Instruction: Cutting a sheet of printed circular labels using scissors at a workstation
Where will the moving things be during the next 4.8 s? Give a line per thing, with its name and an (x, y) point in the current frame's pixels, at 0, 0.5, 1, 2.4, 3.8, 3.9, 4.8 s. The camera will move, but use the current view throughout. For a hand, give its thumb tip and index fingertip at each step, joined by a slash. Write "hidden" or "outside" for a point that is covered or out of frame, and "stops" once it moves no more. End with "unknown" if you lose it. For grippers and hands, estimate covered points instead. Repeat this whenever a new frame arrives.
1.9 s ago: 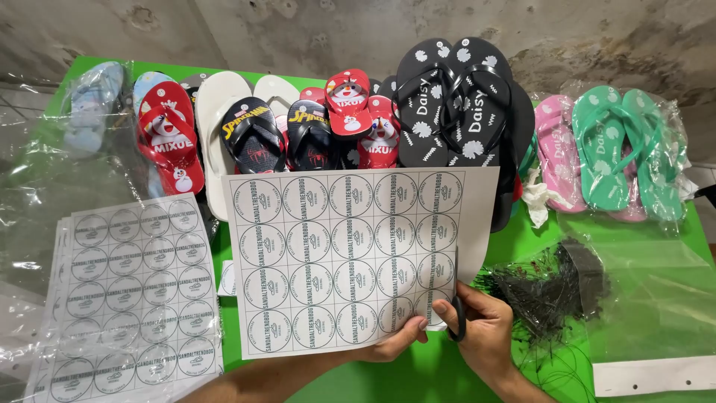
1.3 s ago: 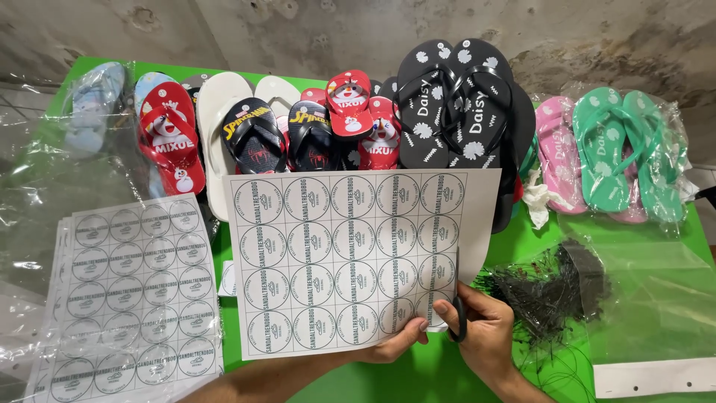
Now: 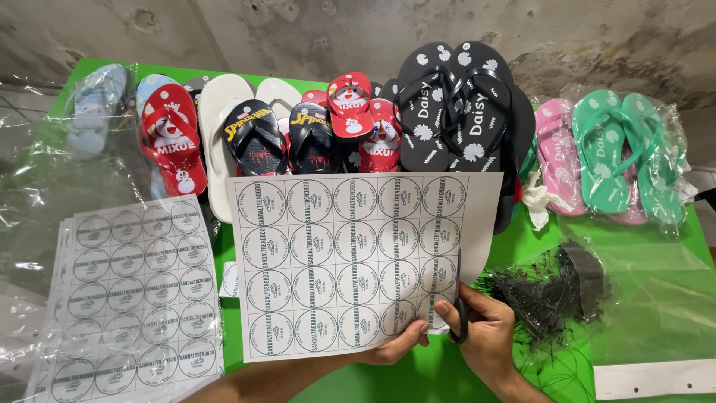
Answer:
left hand: (426, 330)/(426, 337) (426, 329)/(424, 337) (425, 329)/(424, 336) (425, 334)/(423, 333) (421, 338)/(418, 332) (415, 339)/(415, 330) (427, 338)/(427, 340)

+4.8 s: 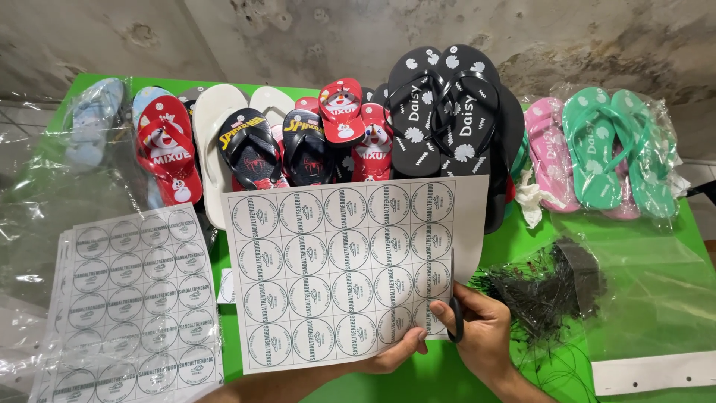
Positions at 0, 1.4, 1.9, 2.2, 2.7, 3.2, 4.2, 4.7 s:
left hand: (425, 340)/(425, 342) (421, 323)/(432, 340) (421, 325)/(434, 332) (421, 325)/(434, 328) (422, 326)/(435, 333) (423, 324)/(436, 332) (425, 330)/(436, 334) (425, 331)/(437, 335)

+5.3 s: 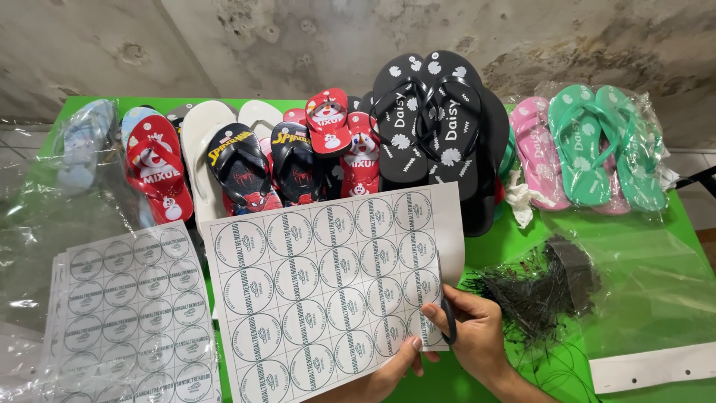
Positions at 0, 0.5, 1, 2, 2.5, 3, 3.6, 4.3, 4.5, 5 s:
left hand: (421, 338)/(431, 347) (422, 339)/(432, 355) (421, 339)/(431, 328) (419, 340)/(431, 357) (420, 341)/(432, 356) (421, 344)/(435, 364) (423, 345)/(436, 365) (425, 346)/(435, 362) (423, 345)/(435, 366) (423, 346)/(432, 368)

